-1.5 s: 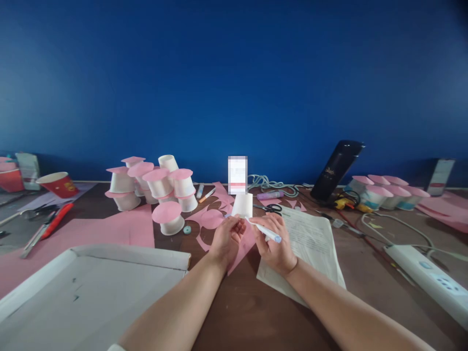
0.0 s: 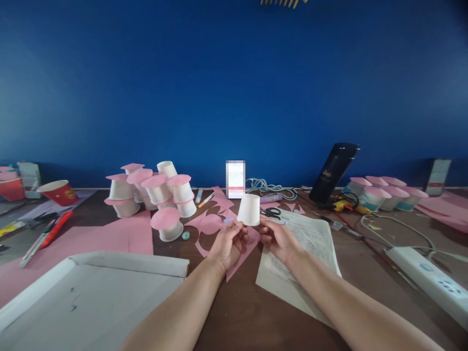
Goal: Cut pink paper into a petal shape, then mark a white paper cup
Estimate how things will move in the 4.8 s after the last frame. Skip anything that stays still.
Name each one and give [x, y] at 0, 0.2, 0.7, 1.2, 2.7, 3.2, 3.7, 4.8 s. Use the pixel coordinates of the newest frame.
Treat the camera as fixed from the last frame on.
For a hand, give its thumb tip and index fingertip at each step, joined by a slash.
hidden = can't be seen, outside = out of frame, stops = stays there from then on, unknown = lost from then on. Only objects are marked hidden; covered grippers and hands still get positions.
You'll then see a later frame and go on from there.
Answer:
white marker with lavender end: [273, 220] [273, 221] [268, 222] [270, 232] [267, 237] stops
left hand: [243, 222]/[240, 225] [243, 221]/[241, 224] [251, 224]/[253, 225] [244, 221]/[242, 224] stops
right hand: [259, 221]/[258, 215] [259, 222]/[258, 215] [254, 224]/[254, 221] [259, 226]/[254, 213] [256, 231]/[249, 221] stops

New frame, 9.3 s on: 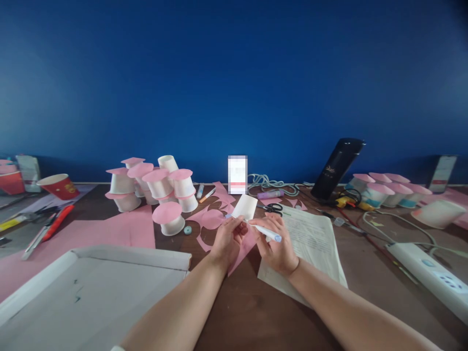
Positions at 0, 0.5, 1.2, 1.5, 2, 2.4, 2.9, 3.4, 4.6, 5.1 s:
white paper cup: [245, 209] [245, 209] [246, 209] [247, 209] [246, 209] [255, 214] [252, 215] [243, 209] stops
white marker with lavender end: [266, 231] [277, 226] [276, 226] [276, 227] [279, 216] [275, 211] [272, 213] [272, 234] [268, 233] [272, 233]
left hand: [243, 216]/[239, 219] [243, 216]/[240, 220] [243, 216]/[241, 219] [244, 217]/[242, 219] [242, 216]/[239, 220] [250, 222]/[250, 223] [266, 227]/[265, 219] [248, 218]/[245, 220] stops
right hand: [255, 229]/[249, 224] [262, 221]/[257, 216] [262, 221]/[257, 216] [261, 222]/[257, 217] [264, 212]/[272, 202] [265, 209]/[269, 202] [263, 210]/[266, 204] [259, 226]/[253, 214] stops

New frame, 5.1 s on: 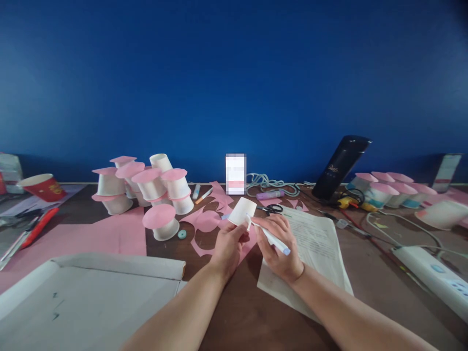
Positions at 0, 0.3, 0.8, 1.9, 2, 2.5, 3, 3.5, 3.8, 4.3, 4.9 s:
white marker with lavender end: [273, 239] [272, 239] [271, 239] [271, 240] [270, 240] [272, 237] [274, 235] [276, 233] [274, 232] [273, 234] [272, 229]
right hand: [258, 230]/[250, 220] [257, 230]/[249, 219] [256, 232]/[248, 223] [255, 233]/[250, 228] [255, 233]/[250, 227] [256, 233]/[251, 228] [258, 230]/[254, 226] [262, 226]/[257, 218] [260, 226]/[256, 219] [259, 228]/[254, 222] [260, 223]/[256, 212]

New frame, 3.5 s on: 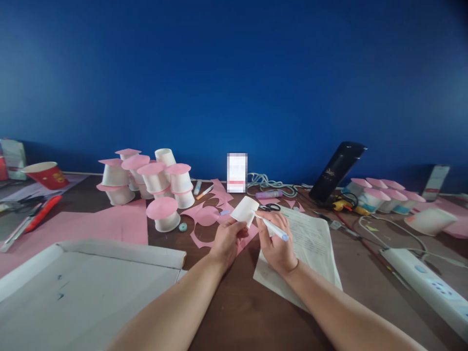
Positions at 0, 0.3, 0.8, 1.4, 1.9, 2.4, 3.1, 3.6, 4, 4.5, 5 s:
white paper cup: [245, 211] [245, 211] [245, 211] [243, 207] [246, 206] [242, 205] [235, 200] [236, 201] [236, 201] [238, 204] [246, 204]
white marker with lavender end: [273, 228] [272, 227] [271, 229] [270, 225] [263, 227] [264, 231] [273, 224] [268, 226] [263, 230] [263, 232] [271, 234]
left hand: [249, 223]/[247, 222] [248, 223]/[245, 223] [248, 222]/[246, 220] [241, 218]/[239, 218] [241, 219]/[240, 218] [239, 219]/[238, 217] [238, 215]/[239, 214] [240, 215]/[241, 214] [238, 213]/[239, 214] [240, 215]/[239, 217] [246, 215]/[243, 218]
right hand: [260, 222]/[256, 214] [259, 221]/[255, 215] [258, 223]/[254, 217] [259, 218]/[255, 208] [258, 223]/[253, 209] [260, 226]/[260, 210] [269, 221]/[269, 209] [261, 222]/[260, 209] [256, 226]/[251, 213] [257, 228]/[253, 216] [259, 226]/[254, 219]

